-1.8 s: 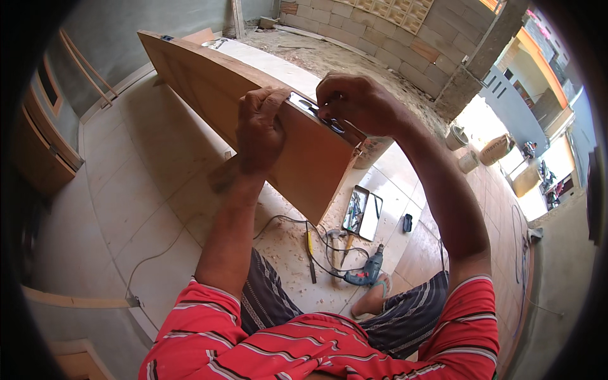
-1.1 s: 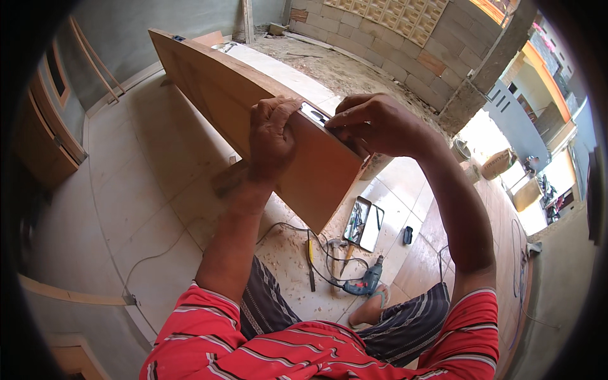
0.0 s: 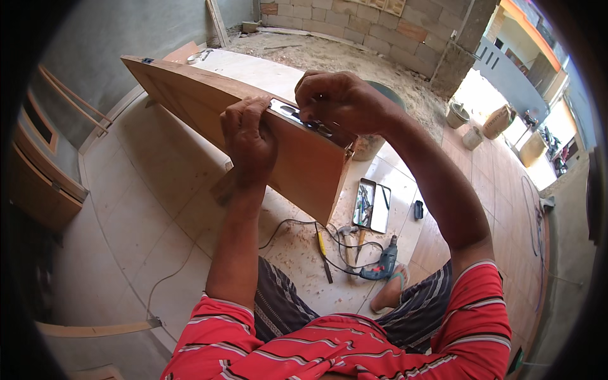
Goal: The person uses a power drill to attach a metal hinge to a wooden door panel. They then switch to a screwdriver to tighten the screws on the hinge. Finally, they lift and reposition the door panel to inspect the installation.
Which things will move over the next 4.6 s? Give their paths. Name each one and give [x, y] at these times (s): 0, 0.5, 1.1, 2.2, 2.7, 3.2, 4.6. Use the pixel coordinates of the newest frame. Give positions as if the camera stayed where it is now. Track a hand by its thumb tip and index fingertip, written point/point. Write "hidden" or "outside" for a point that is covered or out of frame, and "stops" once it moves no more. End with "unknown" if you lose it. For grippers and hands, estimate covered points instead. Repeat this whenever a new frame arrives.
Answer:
left hand: [258, 113]/[268, 99] [255, 117]/[268, 102] [255, 118]/[261, 100] [253, 112]/[259, 99] [255, 126]/[269, 102] [249, 117]/[247, 98] [230, 105]/[249, 95]
right hand: [303, 116]/[302, 111] [322, 120]/[300, 115] [329, 122]/[310, 118] [434, 120]/[420, 142] [441, 239]/[442, 244] [408, 250]/[411, 246] [431, 262]/[435, 254]

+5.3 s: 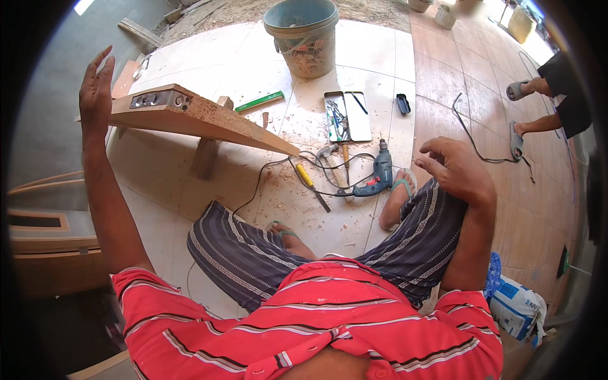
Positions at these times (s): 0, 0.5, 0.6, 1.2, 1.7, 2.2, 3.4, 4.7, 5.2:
wooden door panel: [166, 119] [181, 134] [179, 134] [138, 95] [124, 96] [145, 97] [148, 97] [135, 120] [135, 120]
long screwdriver with red and black handle: hidden hidden hidden hidden hidden hidden hidden outside [141, 8]
left hand: [108, 64]/[110, 50] [140, 76]/[145, 69] [140, 85]/[143, 78] [139, 63]/[154, 74] [168, 75]/[168, 81] [153, 87]/[157, 103] [155, 85]/[157, 90] outside [141, 75]/[152, 68]
right hand: [422, 162]/[427, 154] [417, 161]/[419, 148] [419, 168]/[423, 160] [413, 155]/[419, 156] [421, 78]/[423, 84] [302, 34]/[302, 35] [318, 34]/[316, 37] unknown

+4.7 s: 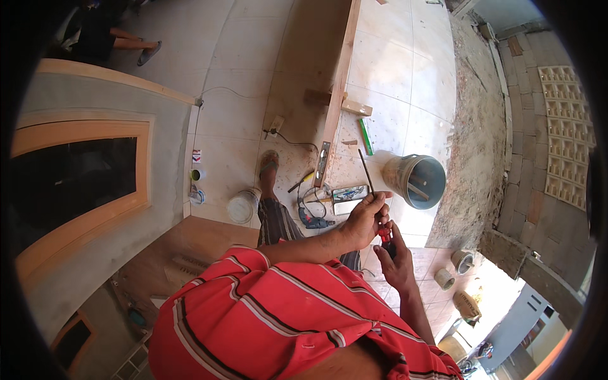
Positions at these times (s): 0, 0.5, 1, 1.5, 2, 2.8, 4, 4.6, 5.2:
long screwdriver with red and black handle: [377, 207] [374, 174] [375, 168] [369, 152] [367, 145] [359, 137] [351, 136] stops
left hand: [379, 192]/[388, 192] [343, 155]/[349, 154] [342, 153]/[350, 151] [340, 149]/[347, 147] [336, 146]/[346, 144] [345, 172]/[326, 155] stops
right hand: [379, 248]/[391, 222] [393, 197]/[389, 174] [389, 185]/[382, 161] [388, 158]/[370, 144] [381, 148]/[365, 134] [380, 139]/[374, 127] [369, 137]/[361, 122] [364, 133]/[362, 125] [361, 135]/[372, 135]

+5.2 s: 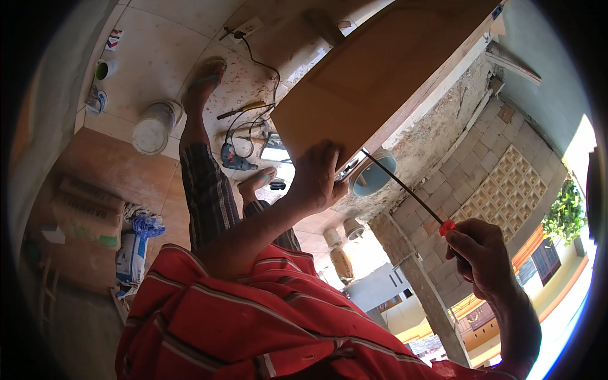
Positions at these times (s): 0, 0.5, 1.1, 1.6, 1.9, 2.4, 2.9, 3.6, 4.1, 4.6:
long screwdriver with red and black handle: [427, 209] [426, 213] [421, 218] [421, 216] [421, 220] [425, 231] [410, 229] [410, 227] [409, 227] [429, 216]
left hand: [342, 183]/[339, 145] [342, 183]/[339, 145] [339, 188]/[339, 148] [336, 188]/[338, 147] [338, 185]/[337, 147] [342, 179]/[356, 146] [341, 176]/[355, 150] [339, 177]/[355, 151] [342, 177]/[356, 151] [338, 176]/[338, 144]
right hand: [448, 241]/[451, 238] [446, 251]/[452, 223] [442, 260]/[451, 231] [447, 255]/[446, 240] [445, 252]/[438, 252] [429, 266]/[435, 253] [415, 263]/[425, 246] [417, 262]/[425, 246] [417, 260]/[427, 243] [447, 247]/[452, 229]

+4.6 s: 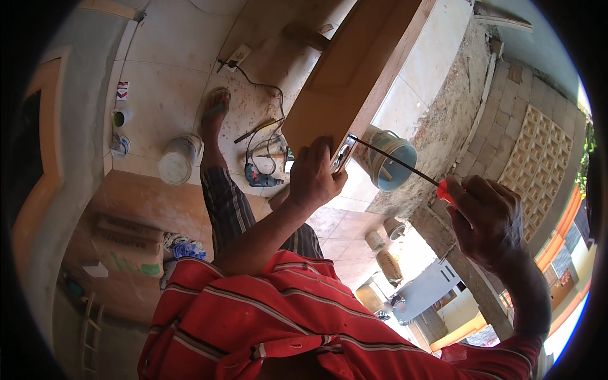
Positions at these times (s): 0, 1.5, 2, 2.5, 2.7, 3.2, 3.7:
long screwdriver with red and black handle: [425, 177] [421, 182] [430, 176] [427, 177] [426, 178] [431, 185] [427, 191]
left hand: [341, 166]/[329, 135] [346, 169]/[354, 138] [347, 170]/[338, 131] [343, 171]/[328, 134] [342, 175]/[328, 136] stops
right hand: [457, 207]/[453, 184] [455, 212]/[447, 189] [461, 196]/[454, 179] [457, 205]/[451, 177] [456, 205]/[448, 173] [463, 212]/[450, 169] [460, 218]/[450, 176]

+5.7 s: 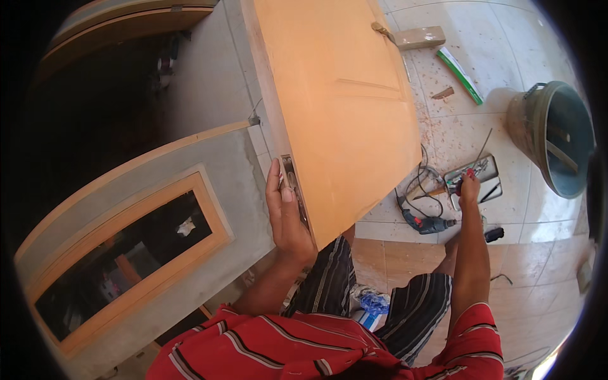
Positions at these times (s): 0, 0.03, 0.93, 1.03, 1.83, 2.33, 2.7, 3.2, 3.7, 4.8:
wooden door panel: [333, 85] [331, 89] [296, 26] [296, 26] [296, 26] outside outside outside outside outside
long screwdriver with red and black handle: [476, 162] [472, 156] [460, 136] stops
left hand: [279, 190]/[278, 165] [285, 189]/[280, 162] [279, 187]/[302, 178] [270, 196]/[289, 187] [226, 200]/[230, 197] [213, 197]/[218, 188] [201, 185]/[207, 175] [226, 198]/[232, 190] [204, 123]/[216, 113] [170, 33]/[180, 29]
right hand: [462, 172]/[462, 176] [462, 167]/[462, 171] [357, 206]/[366, 180] [340, 215]/[344, 183] [343, 204]/[340, 176] [345, 176]/[357, 160] [338, 152]/[361, 174] [351, 164]/[365, 178] [360, 179]/[370, 165] [354, 180]/[365, 186]

